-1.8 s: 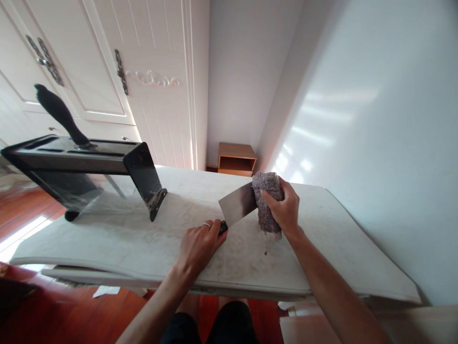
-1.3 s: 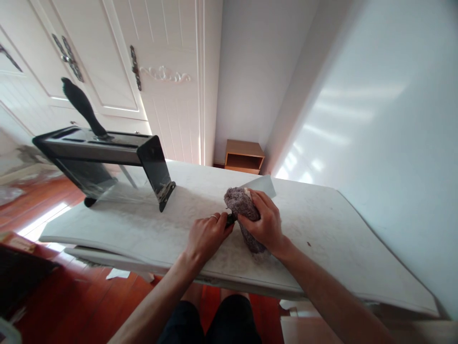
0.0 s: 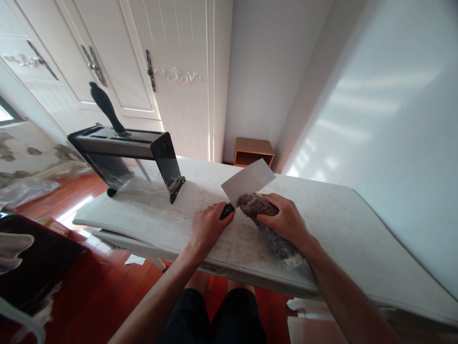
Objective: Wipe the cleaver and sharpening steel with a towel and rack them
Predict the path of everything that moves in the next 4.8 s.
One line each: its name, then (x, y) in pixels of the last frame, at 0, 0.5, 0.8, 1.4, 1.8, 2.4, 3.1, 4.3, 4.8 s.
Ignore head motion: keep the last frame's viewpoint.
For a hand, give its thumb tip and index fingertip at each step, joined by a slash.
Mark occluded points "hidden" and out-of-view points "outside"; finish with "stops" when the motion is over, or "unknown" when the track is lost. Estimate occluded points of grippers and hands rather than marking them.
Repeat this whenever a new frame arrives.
cleaver with black handle: (244, 184) (242, 184) (241, 194) (252, 195) (245, 199) (243, 203) (261, 199) (244, 208) (260, 198)
gray-purple towel: (268, 226) (265, 225) (266, 216) (291, 199) (268, 209) (259, 213) (306, 197) (273, 226) (310, 205)
left hand: (231, 212)/(226, 209) (228, 211)/(226, 206) (234, 217)/(230, 212) (235, 219)/(231, 213) (235, 218)/(232, 213) (239, 221)/(234, 217) (238, 220)/(237, 214) (232, 215)/(237, 208) (238, 216)/(238, 208)
right hand: (260, 214)/(255, 202) (258, 215)/(253, 204) (261, 199)/(263, 188) (294, 181)/(301, 179) (266, 194)/(271, 183) (258, 199)/(259, 184) (305, 180)/(308, 176) (265, 207)/(265, 195) (309, 184)/(311, 186)

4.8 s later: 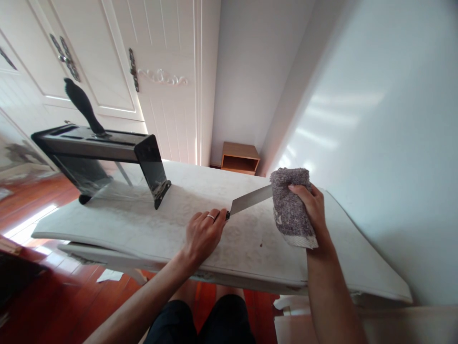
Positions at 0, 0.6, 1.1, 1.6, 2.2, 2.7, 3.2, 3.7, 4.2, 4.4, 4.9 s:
cleaver with black handle: (247, 201) (248, 198) (237, 183) (221, 177) (228, 180) (222, 185) (233, 175) (224, 177) (216, 177) (216, 176) (211, 180)
gray-purple towel: (291, 205) (307, 207) (298, 222) (272, 215) (263, 219) (259, 220) (245, 226) (235, 238) (242, 241) (246, 243) (247, 233)
left hand: (225, 219)/(226, 211) (226, 223)/(224, 214) (222, 215)/(218, 207) (212, 201)/(218, 207) (217, 199)/(223, 210) (223, 202)/(229, 213) (228, 206)/(235, 207) (217, 198)/(231, 205) (208, 196)/(220, 208) (209, 195)/(219, 206) (211, 197)/(215, 205)
right hand: (290, 186)/(292, 188) (303, 185)/(295, 184) (286, 204)/(282, 202) (267, 194)/(265, 193) (259, 198)/(257, 195) (256, 201)/(254, 196) (241, 216)/(250, 187) (228, 242)/(219, 215) (240, 250)/(224, 223) (243, 252)/(226, 222) (243, 230)/(239, 201)

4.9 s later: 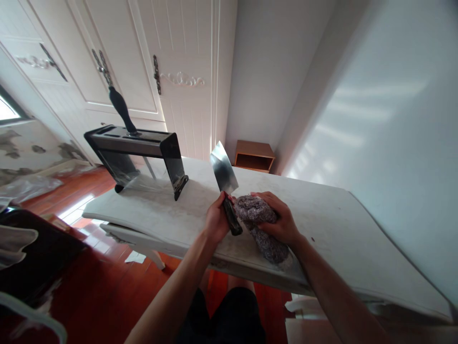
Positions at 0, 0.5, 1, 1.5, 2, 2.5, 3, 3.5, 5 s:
cleaver with black handle: (225, 175) (231, 175) (227, 182) (218, 175) (222, 177) (218, 179) (220, 170) (230, 165) (242, 169)
gray-purple towel: (260, 226) (240, 226) (253, 245) (243, 229) (241, 252) (265, 223) (272, 209) (268, 204) (259, 216)
left hand: (225, 191)/(229, 198) (230, 194)/(231, 203) (231, 198)/(228, 205) (231, 198)/(231, 199) (231, 202)/(225, 207) (226, 191)/(226, 195) (229, 181)/(234, 184) (234, 179)/(240, 184) (229, 180)/(244, 192)
right hand: (255, 223)/(252, 195) (240, 235)/(229, 214) (258, 259)/(238, 234) (238, 228)/(237, 204) (242, 269)/(230, 243) (262, 215)/(261, 199) (276, 195)/(280, 189) (268, 191)/(274, 185) (255, 206)/(253, 188)

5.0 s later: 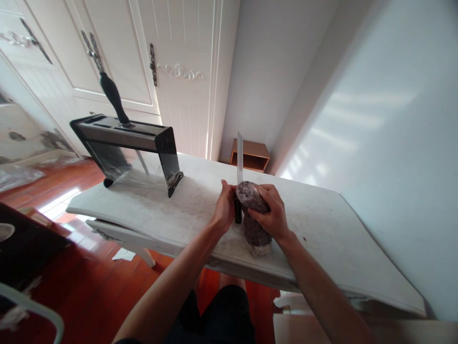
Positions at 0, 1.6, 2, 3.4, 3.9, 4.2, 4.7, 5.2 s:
cleaver with black handle: (240, 168) (234, 160) (199, 115) (30, 43) (39, 53) (58, 66) (69, 65) (97, 90)
gray-purple towel: (254, 216) (279, 202) (279, 206) hidden hidden hidden (282, 205) (282, 205)
left hand: (225, 178)/(241, 191) (221, 189)/(225, 193) (139, 140)/(151, 121) outside/(18, 16) outside/(27, 17) (61, 15)/(58, 28) outside/(69, 18) (100, 52)/(103, 68)
right hand: (250, 205)/(250, 187) (278, 202)/(275, 193) (278, 202)/(277, 193) unknown

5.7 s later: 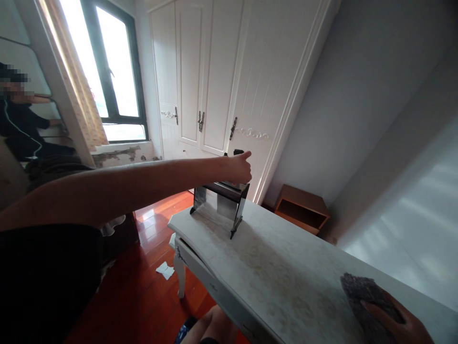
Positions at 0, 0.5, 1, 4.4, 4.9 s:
cleaver with black handle: (228, 199) (227, 205) (238, 180) stops
gray-purple towel: (366, 302) (367, 303) (367, 304) hidden (249, 249)
sharpening steel with black handle: (225, 155) (225, 155) (225, 155) (229, 151) (224, 139)
left hand: (232, 178)/(234, 182) (235, 183)/(237, 187) (233, 183)/(241, 181) (238, 137)/(238, 133) (237, 130)/(237, 127)

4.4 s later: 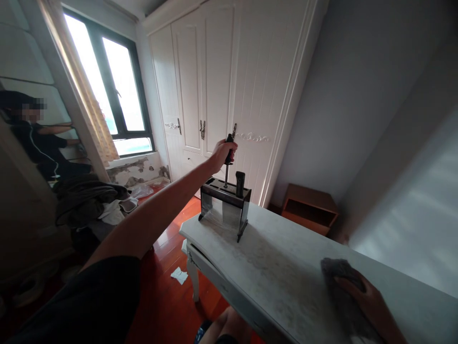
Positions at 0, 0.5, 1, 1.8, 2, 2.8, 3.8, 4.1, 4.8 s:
gray-purple towel: hidden (256, 251) (256, 249) (268, 255) (299, 272) (340, 303) (351, 302) (348, 303) hidden
sharpening steel with black handle: (228, 166) (224, 159) (213, 118) (240, 188) (285, 207) (322, 253) (345, 267) (339, 265) (349, 266)
left hand: (236, 150)/(236, 146) (235, 144)/(235, 141) (231, 94)/(226, 94) (251, 172)/(245, 167) (276, 196)/(271, 193) (282, 230)/(279, 240) (320, 266)/(315, 263) (322, 275)/(318, 280) (321, 276)/(314, 276)

